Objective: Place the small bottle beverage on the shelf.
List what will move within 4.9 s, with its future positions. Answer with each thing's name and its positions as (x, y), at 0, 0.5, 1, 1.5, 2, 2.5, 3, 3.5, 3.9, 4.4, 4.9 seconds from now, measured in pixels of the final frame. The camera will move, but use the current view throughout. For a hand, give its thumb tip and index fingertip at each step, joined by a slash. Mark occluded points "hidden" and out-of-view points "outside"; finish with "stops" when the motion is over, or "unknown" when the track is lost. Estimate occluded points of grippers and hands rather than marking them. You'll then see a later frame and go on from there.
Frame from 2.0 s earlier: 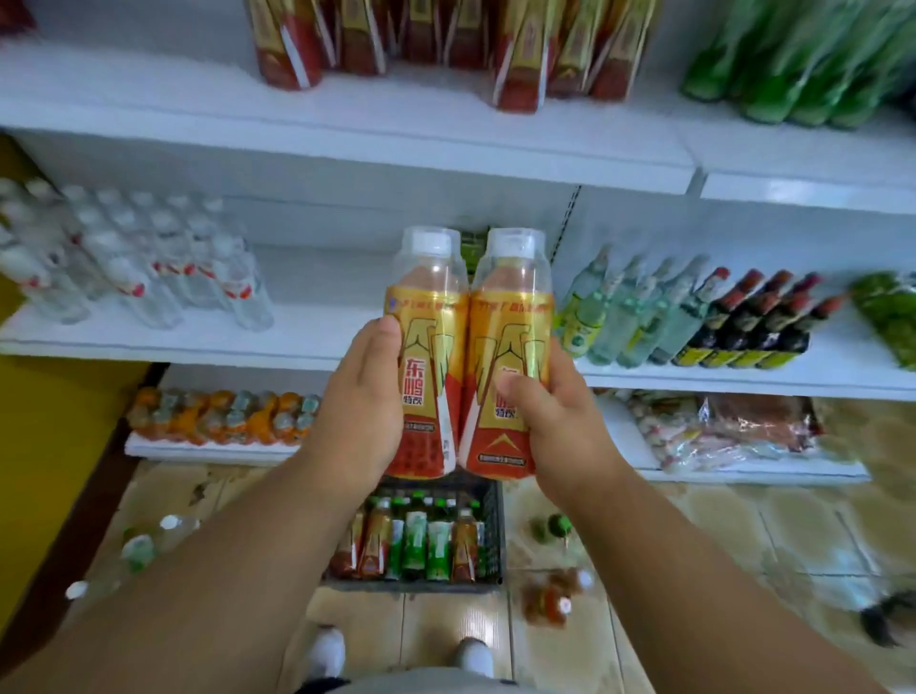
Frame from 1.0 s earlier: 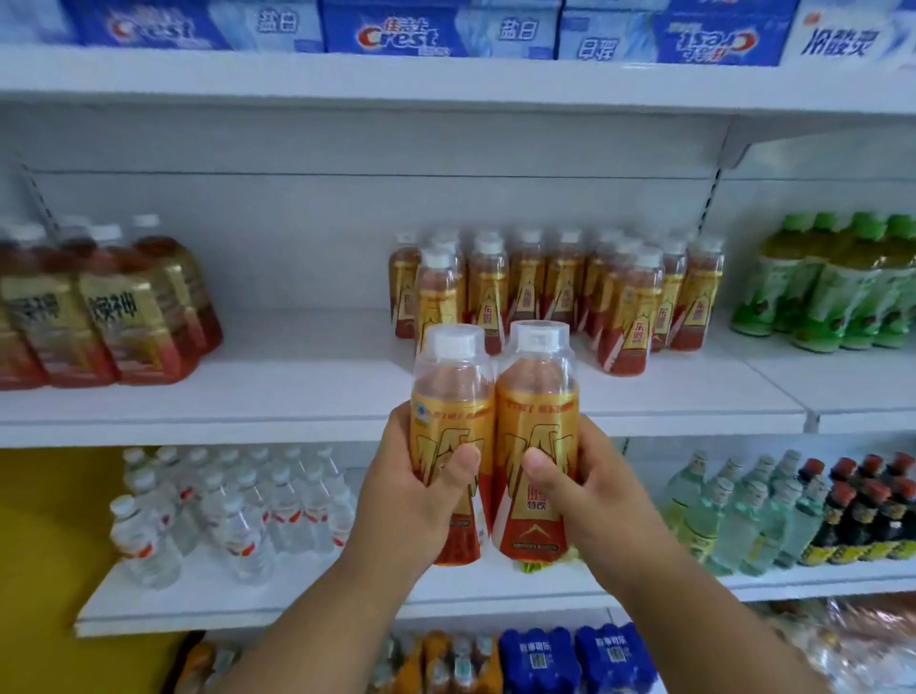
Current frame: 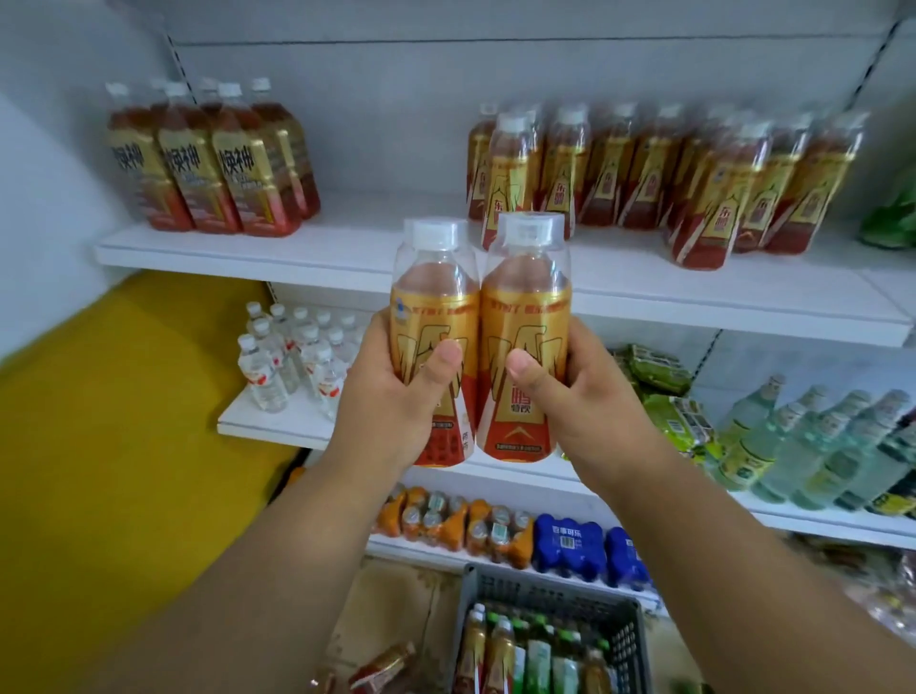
small gold-and-red energy drink bottle: (434, 343) (432, 271) (393, 191) (392, 195) (390, 191) stops
small gold-and-red energy drink bottle: (524, 339) (510, 246) (423, 159) (406, 160) (423, 162) (423, 158) (440, 171) (456, 173) (474, 165) stops
left hand: (459, 335)/(436, 306) (454, 254)/(434, 233) (398, 171)/(391, 160) (395, 176)/(389, 167) (393, 182)/(387, 167) (389, 194)/(377, 172) (445, 213)/(421, 175) (459, 209)/(432, 170) (483, 202)/(456, 164) stops
right hand: (506, 351)/(511, 323) (491, 279)/(510, 253) (425, 191)/(454, 175) (415, 195)/(439, 177) (426, 192)/(456, 172) (467, 206)/(479, 208) (496, 202)/(545, 187) stops

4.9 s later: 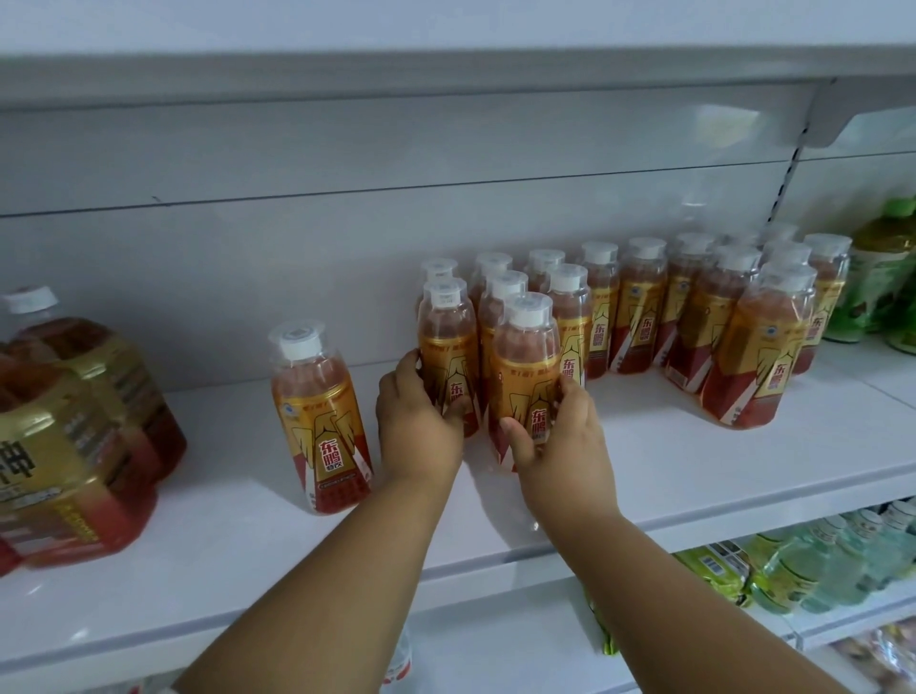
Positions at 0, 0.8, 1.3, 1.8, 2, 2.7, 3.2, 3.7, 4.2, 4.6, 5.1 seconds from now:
small gold-and-red energy drink bottle: (321, 421) (321, 419) (425, 409) (461, 402) (463, 400) (460, 392) (459, 391) (446, 398) stops
small gold-and-red energy drink bottle: (449, 358) (437, 323) (437, 323) (437, 323) (437, 323) (437, 323) (437, 323) (437, 323) hidden hidden hidden
left hand: (460, 400)/(418, 354) (315, 413)/(273, 397) (409, 405)/(399, 383) (477, 433)/(428, 392) (483, 433)/(427, 394) (482, 428)/(423, 385) (481, 433)/(425, 388) (504, 452)/(468, 419) (704, 672)/(742, 637) outside outside
right hand: (508, 416)/(560, 375) (507, 416)/(556, 377) (508, 417)/(560, 372) (509, 419)/(557, 372) (510, 418)/(560, 370) (508, 421)/(558, 371) (508, 426)/(558, 370) (528, 453)/(565, 401) (748, 646)/(758, 600) outside outside

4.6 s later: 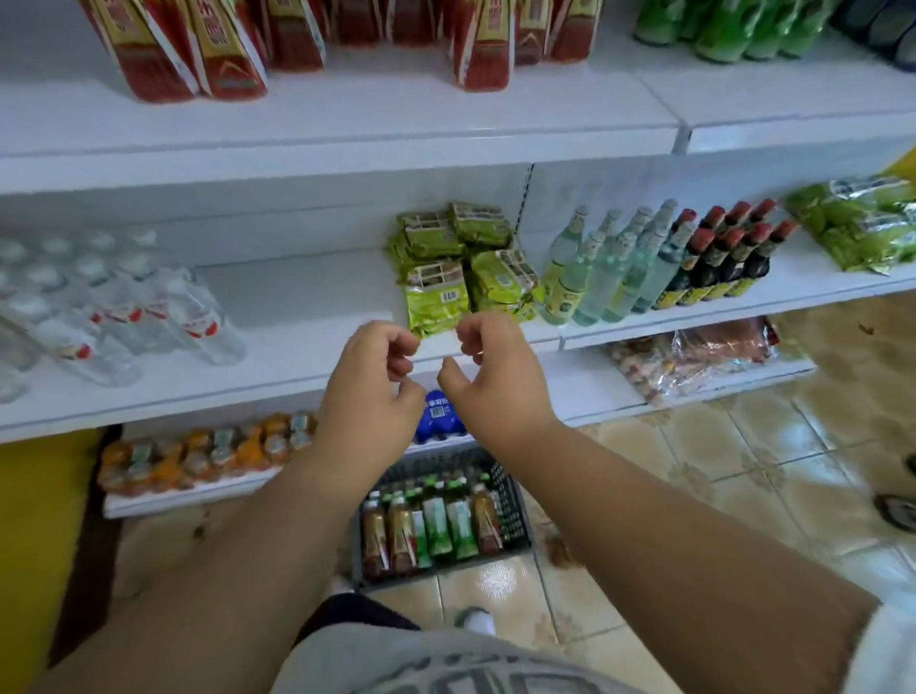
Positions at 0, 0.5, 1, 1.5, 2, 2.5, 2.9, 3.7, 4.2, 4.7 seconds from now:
small gold-and-red energy drink bottle: (375, 538) (375, 538) (375, 538) (373, 511) (382, 511) (391, 513) (390, 496) (358, 480) (357, 377) outside
small gold-and-red energy drink bottle: (402, 535) (402, 535) (402, 535) (400, 522) (415, 522) (416, 515) (417, 485) (427, 448) (457, 343) (217, 22)
left hand: (402, 382)/(415, 348) (374, 456)/(378, 434) (383, 520)/(381, 510) (394, 532)/(372, 520) (391, 527)/(376, 511) (403, 527)/(396, 526) (396, 514)/(403, 509) (361, 418)/(402, 431) (307, 308)/(380, 319) (113, 21)/(227, 62)
right hand: (446, 364)/(456, 339) (401, 443)/(409, 433) (395, 529)/(412, 521) (400, 536)/(417, 529) (410, 533)/(429, 529) (413, 524)/(428, 520) (420, 494)/(429, 481) (468, 417)/(448, 433) (509, 302)/(468, 318) (297, 21)/(306, 52)

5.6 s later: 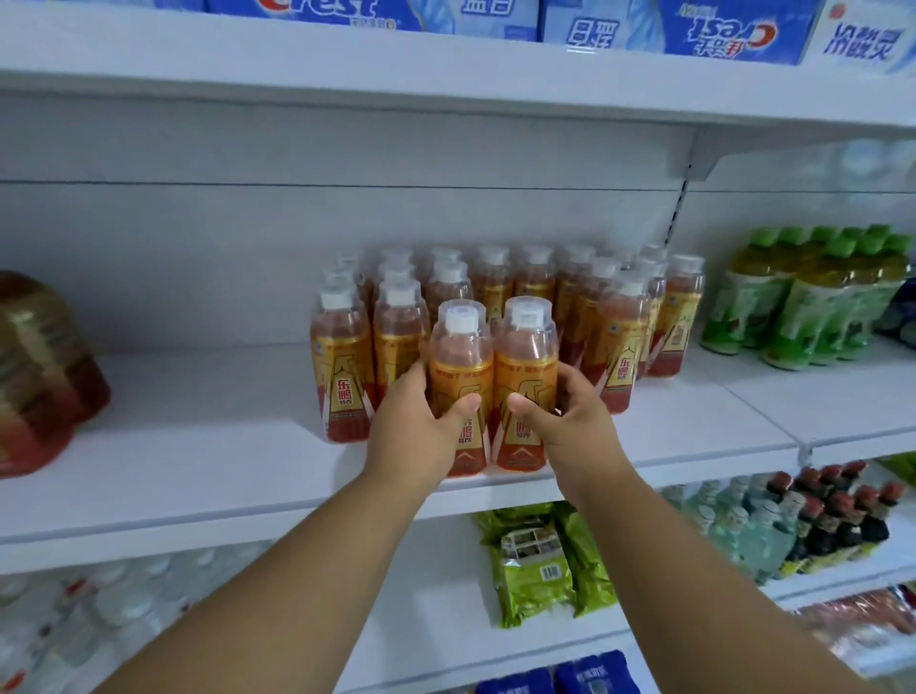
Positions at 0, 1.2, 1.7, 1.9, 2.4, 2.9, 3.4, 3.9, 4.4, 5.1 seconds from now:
small gold-and-red energy drink bottle: (461, 389) (469, 375) (469, 373) (469, 374) (469, 373) (470, 371) (469, 359) (459, 351) (458, 348) (465, 377)
small gold-and-red energy drink bottle: (525, 385) (505, 332) (500, 327) stops
left hand: (476, 391)/(452, 357) (477, 416)/(439, 394) (477, 414)/(439, 390) (475, 416)/(438, 392) (475, 416)/(439, 393) (477, 414)/(439, 388) (460, 423)/(437, 371) (462, 430)/(447, 381) (457, 420)/(455, 378) (552, 644)/(598, 610)
right hand: (508, 397)/(530, 367) (495, 357)/(520, 330) (490, 353)/(515, 329) (490, 355)/(511, 330) (493, 352)/(504, 331) (513, 345)/(523, 339) (475, 396)/(488, 371) (458, 386)/(481, 366) (470, 388)/(486, 367) (607, 648)/(595, 607)

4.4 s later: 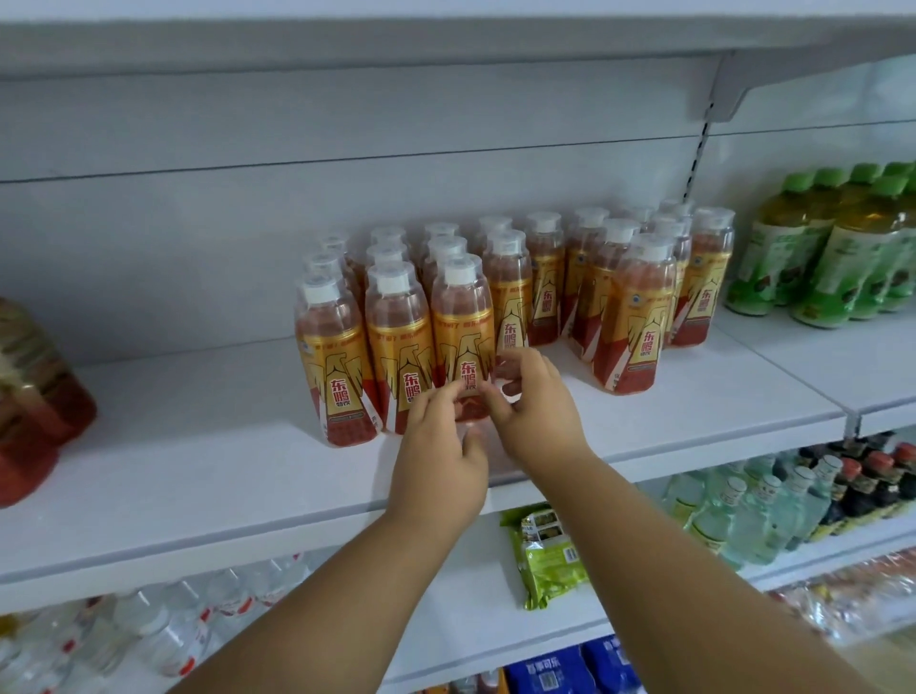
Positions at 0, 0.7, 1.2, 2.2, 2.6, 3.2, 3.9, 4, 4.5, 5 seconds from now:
left hand: (467, 418)/(462, 371) (591, 673)/(643, 639) outside outside outside outside outside outside outside (619, 544)/(673, 545)
right hand: (480, 380)/(496, 356) (655, 677)/(639, 630) outside outside outside outside outside outside outside (666, 641)/(657, 559)

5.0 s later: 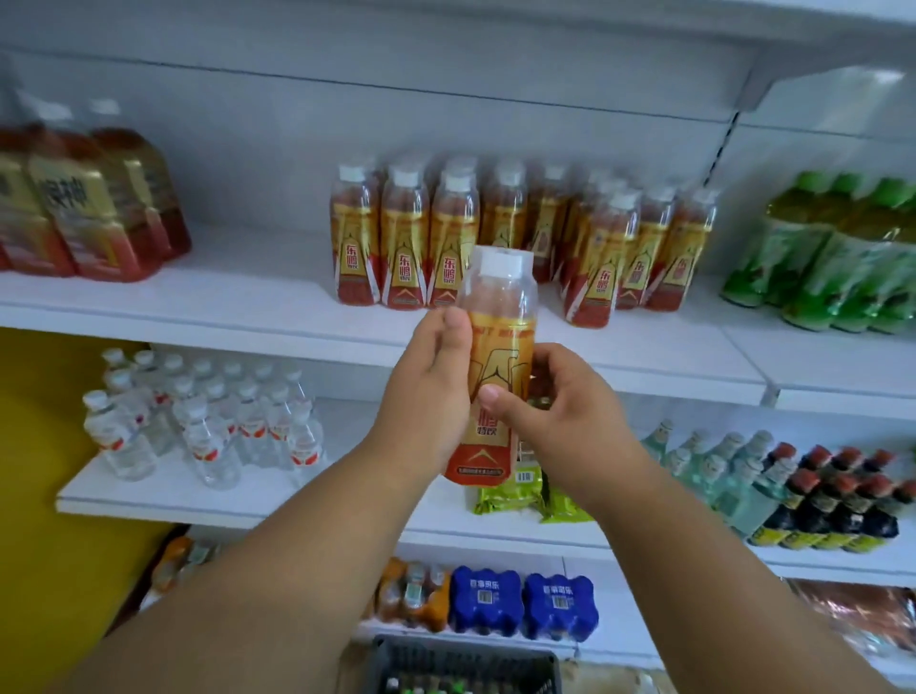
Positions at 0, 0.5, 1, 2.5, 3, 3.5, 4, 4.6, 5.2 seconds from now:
small gold-and-red energy drink bottle: (494, 366) (530, 259) (506, 244) (491, 219) stops
left hand: (452, 297)/(491, 316) (492, 306)/(503, 284) (486, 299)/(500, 279) (450, 236)/(464, 191) (437, 200)/(452, 162) (436, 225)/(449, 181) (445, 231)/(458, 192) (501, 277)/(517, 246) (506, 284)/(519, 256)
right hand: (479, 385)/(500, 355) (515, 284)/(538, 259) (497, 265)/(520, 245) (465, 216)/(470, 207) (507, 126)/(511, 132) (517, 175)/(519, 167) (506, 174)/(517, 164) (530, 146)/(539, 157) (503, 173)/(522, 167)

